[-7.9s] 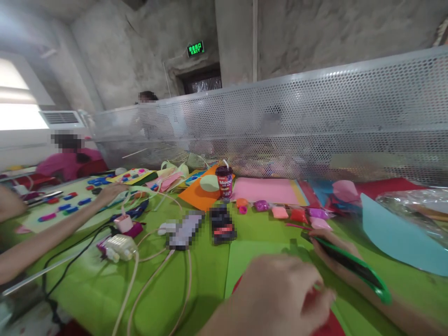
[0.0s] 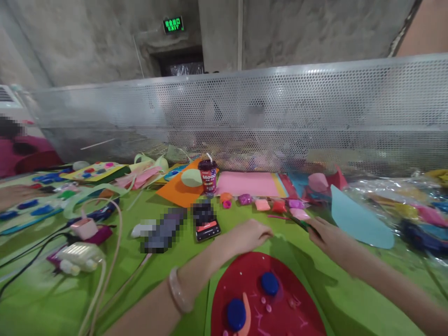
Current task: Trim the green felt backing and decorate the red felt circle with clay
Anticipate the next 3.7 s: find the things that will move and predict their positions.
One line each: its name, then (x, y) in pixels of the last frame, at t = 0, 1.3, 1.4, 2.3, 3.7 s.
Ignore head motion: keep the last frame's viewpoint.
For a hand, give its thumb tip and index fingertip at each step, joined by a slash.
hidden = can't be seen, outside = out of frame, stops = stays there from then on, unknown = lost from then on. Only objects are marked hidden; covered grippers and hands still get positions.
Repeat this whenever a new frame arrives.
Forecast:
green utility knife: hidden (304, 222) (301, 215) (304, 219) (330, 239)
green backing sheet with decorated red felt circle: (265, 297) (265, 297) (265, 297) (265, 297) (262, 280)
left hand: (269, 238)/(274, 239) (268, 244)/(283, 246) (268, 244)/(283, 246) (254, 214)/(256, 218) (285, 261)/(295, 264)

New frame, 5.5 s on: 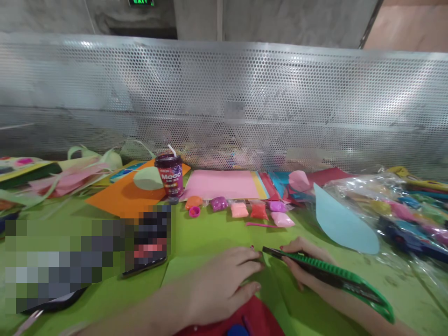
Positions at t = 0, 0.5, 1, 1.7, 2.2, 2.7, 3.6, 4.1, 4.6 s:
green utility knife: hidden hidden hidden (330, 278) (330, 284) (335, 286) (357, 256) (342, 236) (340, 246)
green backing sheet with decorated red felt circle: (234, 319) (233, 321) (234, 322) (234, 322) (234, 325) (235, 323) (222, 323) outside (236, 332)
left hand: (259, 285)/(267, 269) (258, 287)/(266, 268) (261, 287)/(267, 267) (262, 270)/(268, 263) (261, 272)/(267, 258) (263, 274)/(266, 259) (235, 250)/(229, 253) outside (244, 301)/(231, 293)

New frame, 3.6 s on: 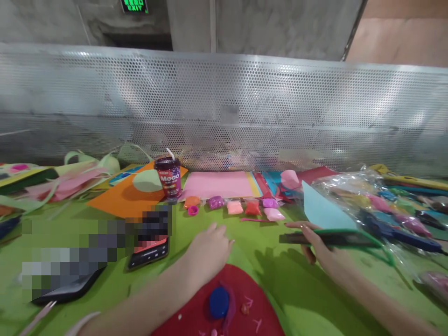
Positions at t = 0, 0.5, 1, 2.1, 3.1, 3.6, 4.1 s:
green utility knife: (333, 239) (323, 224) (321, 232) (320, 267) (321, 266) (322, 266) (325, 276)
green backing sheet with decorated red felt circle: (221, 306) (225, 325) (234, 312) (223, 313) (220, 316) stops
left hand: (230, 241)/(225, 245) outside/(283, 334) (239, 282)/(228, 278) (271, 311)/(272, 286) (272, 315)/(272, 288) (271, 315)/(272, 286) (272, 319)/(271, 285)
right hand: (297, 225)/(286, 229) (304, 222)/(301, 234) (295, 224)/(288, 229) (281, 255)/(275, 255) (280, 255)/(275, 254) (281, 255)/(276, 256) (283, 263)/(277, 260)

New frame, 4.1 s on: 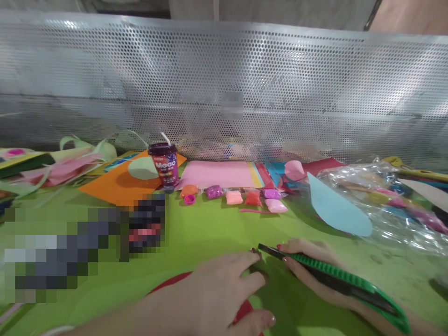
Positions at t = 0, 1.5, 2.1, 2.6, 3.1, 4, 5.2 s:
green utility knife: (335, 276) (312, 293) (308, 272) (319, 264) (320, 255) (307, 246) (310, 254)
green backing sheet with decorated red felt circle: (214, 315) (214, 319) (190, 305) (212, 311) (229, 307) (220, 316) (222, 316)
left hand: (272, 321)/(272, 282) (278, 328)/(273, 269) (230, 245)/(211, 223) (223, 253)/(192, 263) (263, 274)/(261, 247) (263, 268)/(257, 245) (261, 265)/(255, 244)
right hand: (286, 259)/(279, 255) (278, 261)/(265, 249) (288, 241)/(272, 226) (300, 233)/(286, 223) (282, 236)/(279, 234) (271, 235)/(270, 234) (277, 244)/(271, 239)

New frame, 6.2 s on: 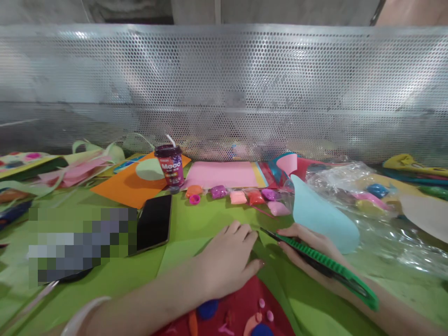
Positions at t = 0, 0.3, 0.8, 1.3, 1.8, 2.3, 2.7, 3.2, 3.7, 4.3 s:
green utility knife: (322, 262) (322, 262) (320, 243) (314, 241) (314, 241) (317, 244) (320, 248) (313, 269) (323, 277) (347, 258)
green backing sheet with decorated red felt circle: (230, 309) (228, 306) (226, 305) (225, 305) (225, 306) (225, 306) (225, 306) (223, 303) (223, 301) (270, 300)
left hand: (263, 260)/(259, 241) (261, 250)/(258, 230) (258, 252)/(257, 234) (253, 249)/(256, 229) (253, 245)/(257, 232) (253, 244)/(256, 232) (254, 243)/(257, 232) (252, 248)/(253, 213) (246, 243)/(246, 234) (218, 251)/(203, 261)
right hand: (285, 243)/(279, 239) (285, 243)/(279, 238) (282, 232)/(279, 227) (278, 233)/(274, 229) (280, 235)/(275, 229) (281, 239)/(276, 233) (283, 240)/(277, 236) (275, 245)/(267, 234) (288, 248)/(275, 242) (303, 230)/(291, 226)

